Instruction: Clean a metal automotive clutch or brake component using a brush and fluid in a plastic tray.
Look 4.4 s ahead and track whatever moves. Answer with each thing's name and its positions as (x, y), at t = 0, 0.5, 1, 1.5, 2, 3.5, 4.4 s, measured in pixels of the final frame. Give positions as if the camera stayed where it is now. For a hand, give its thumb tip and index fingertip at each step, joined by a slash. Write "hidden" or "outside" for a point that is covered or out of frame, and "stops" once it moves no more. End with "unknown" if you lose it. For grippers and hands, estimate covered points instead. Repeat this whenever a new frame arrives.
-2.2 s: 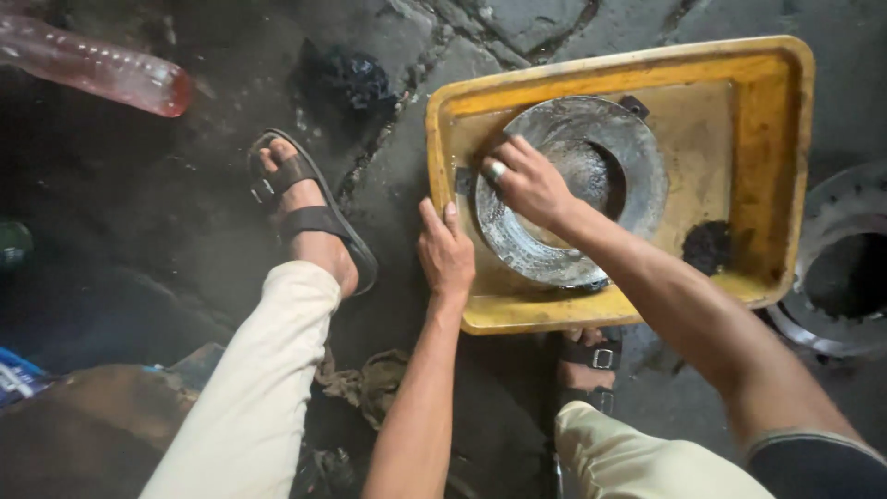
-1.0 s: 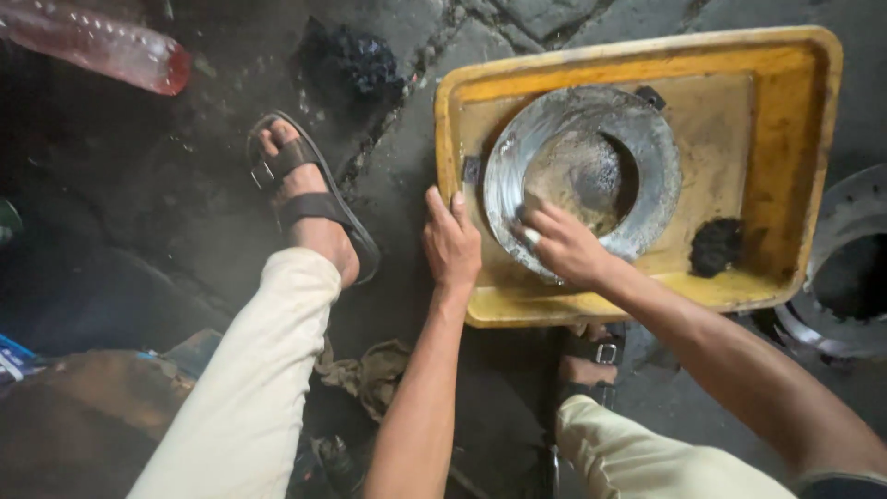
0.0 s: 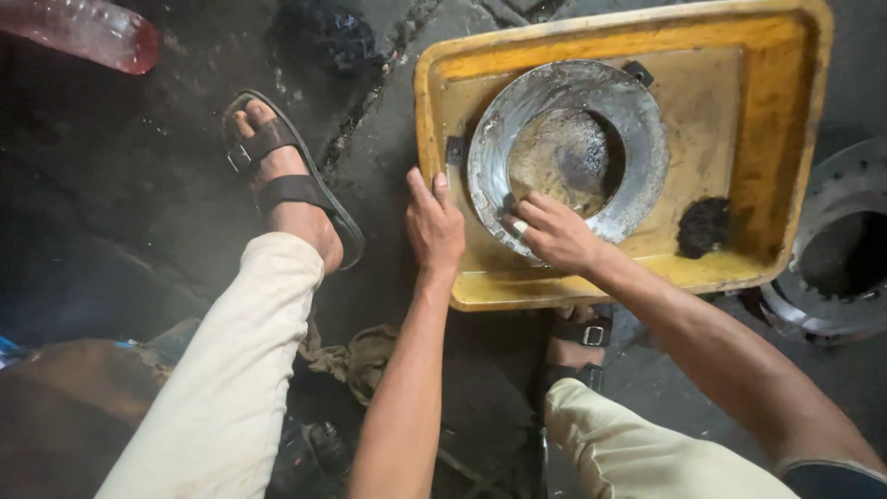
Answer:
small dark abrasive scrubbing pad: (510, 211) (567, 236) (639, 215) (606, 219) (633, 189) (640, 197) (638, 134)
right hand: (531, 242)/(510, 220) (589, 255)/(574, 232) (628, 237)/(616, 225) (623, 231)/(607, 221) (633, 201)/(624, 187) (658, 194)/(641, 185) (652, 125)/(644, 126)

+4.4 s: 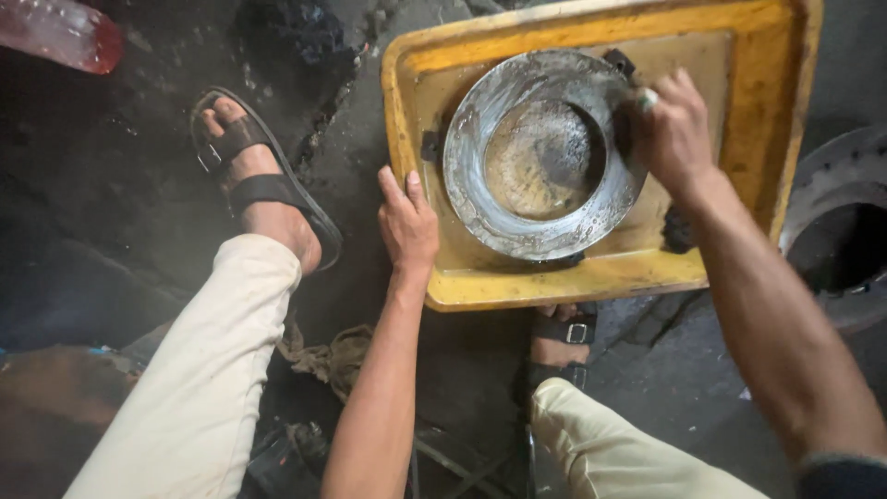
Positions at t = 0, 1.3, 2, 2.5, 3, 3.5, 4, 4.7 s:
small dark abrasive scrubbing pad: (625, 122) (618, 190) (610, 204) (606, 208) (590, 222) (575, 227) (608, 216) (545, 254)
right hand: (639, 113)/(632, 114) (631, 169)/(623, 163) (614, 187)/(609, 182) (620, 197)/(609, 190) (611, 211)/(597, 205) (597, 225)/(587, 210) (615, 218)/(605, 213) (568, 251)/(564, 244)

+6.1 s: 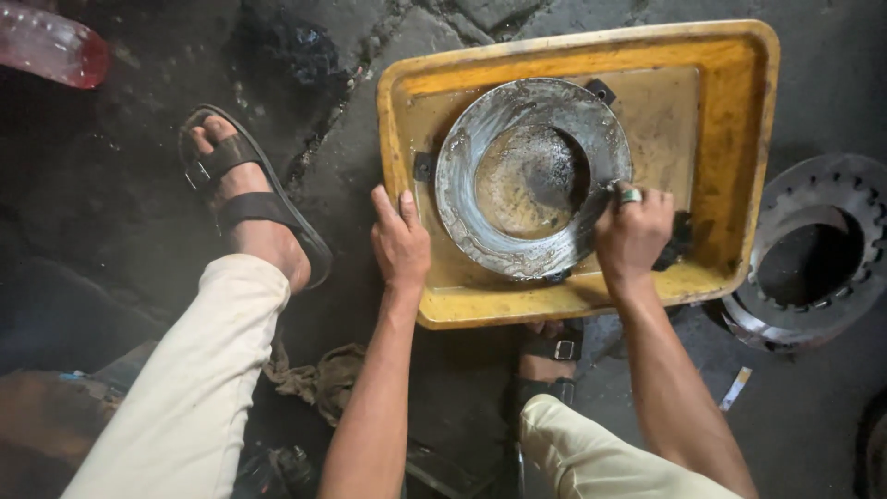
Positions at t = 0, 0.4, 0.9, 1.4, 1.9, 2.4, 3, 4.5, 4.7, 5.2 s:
small dark abrasive scrubbing pad: (611, 193) (605, 192) (602, 195) (602, 158) (591, 117) (589, 126) (607, 113) (596, 125) (596, 123) (583, 121)
right hand: (619, 192)/(622, 183) (601, 201)/(608, 185) (598, 194)/(611, 193) (592, 165)/(608, 155) (593, 116)/(599, 118) (591, 135)/(597, 129) (602, 112)/(603, 110) (598, 133)/(599, 117) (601, 129)/(596, 119) (578, 124)/(582, 115)

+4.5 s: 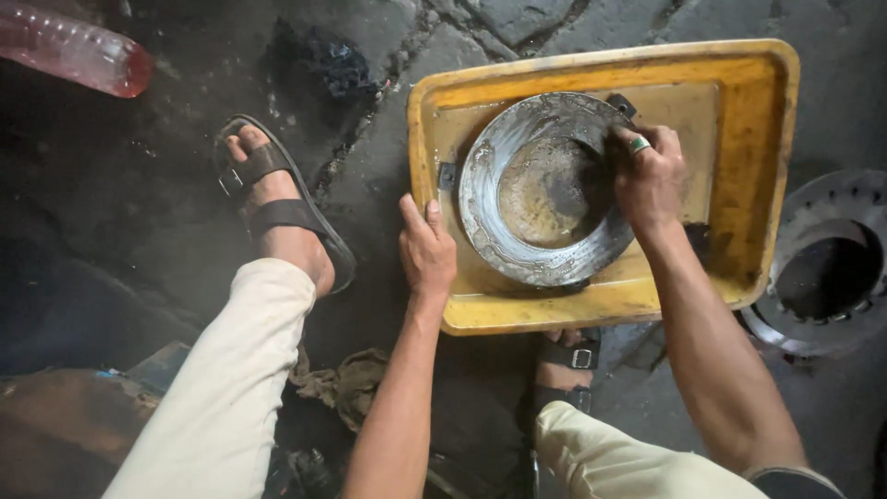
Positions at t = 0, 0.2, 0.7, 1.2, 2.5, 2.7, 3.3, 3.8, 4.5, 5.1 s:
small dark abrasive scrubbing pad: (619, 141) (619, 140) (606, 136) (552, 130) (602, 123) (536, 114) (591, 122) (540, 130) (493, 171) (507, 140)
right hand: (622, 148)/(623, 134) (625, 145)/(620, 135) (601, 140)/(605, 130) (569, 139)/(574, 128) (582, 115)/(585, 107) (558, 111)/(562, 107) (562, 129)/(563, 123) (525, 139)/(528, 137) (488, 184)/(484, 180) (495, 166)/(493, 159)

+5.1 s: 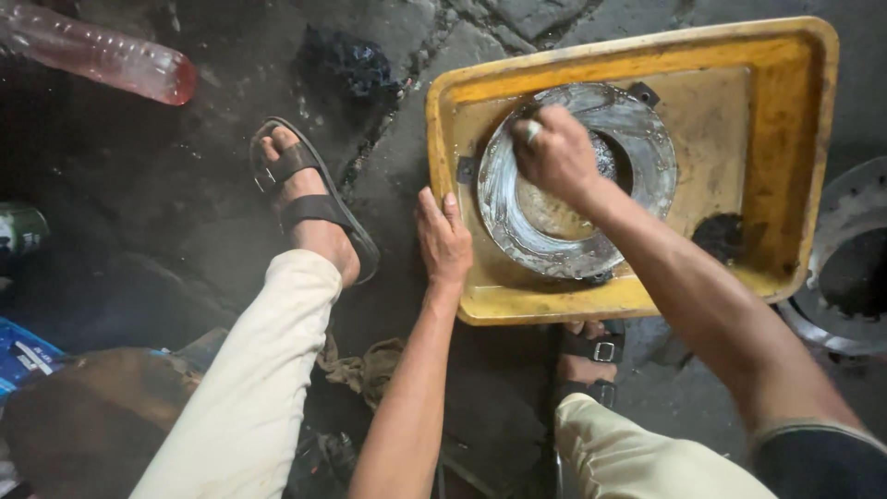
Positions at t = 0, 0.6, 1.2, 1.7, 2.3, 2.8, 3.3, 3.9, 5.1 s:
small dark abrasive scrubbing pad: (521, 128) (521, 234) (548, 253) (596, 253) (632, 239) (614, 240) (599, 254) (636, 242) (618, 240)
right hand: (511, 155)/(508, 148) (528, 246)/(521, 238) (561, 270)/(549, 261) (592, 270)/(583, 269) (622, 251)/(628, 240) (613, 239)/(621, 229) (614, 247)/(622, 235) (640, 246)/(645, 230) (618, 233)/(623, 224)

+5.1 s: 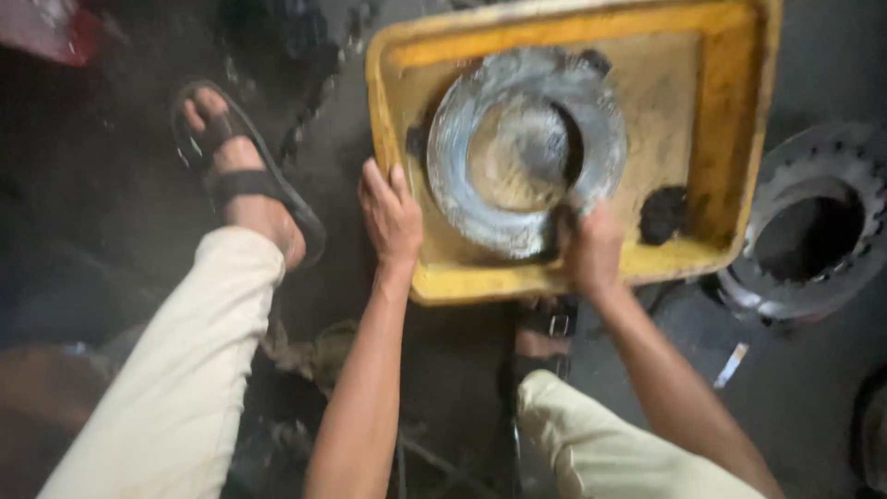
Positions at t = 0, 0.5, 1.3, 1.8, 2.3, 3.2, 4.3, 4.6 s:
small dark abrasive scrubbing pad: (565, 222) (580, 193) (562, 218) (607, 181) (617, 175) (610, 136) (612, 153) (594, 99)
right hand: (565, 215)/(570, 206) (558, 217)/(563, 200) (563, 221)/(566, 205) (593, 201)/(598, 188) (605, 189)/(610, 175) (607, 134)/(609, 129) (615, 152)/(611, 145) (604, 100)/(607, 98)

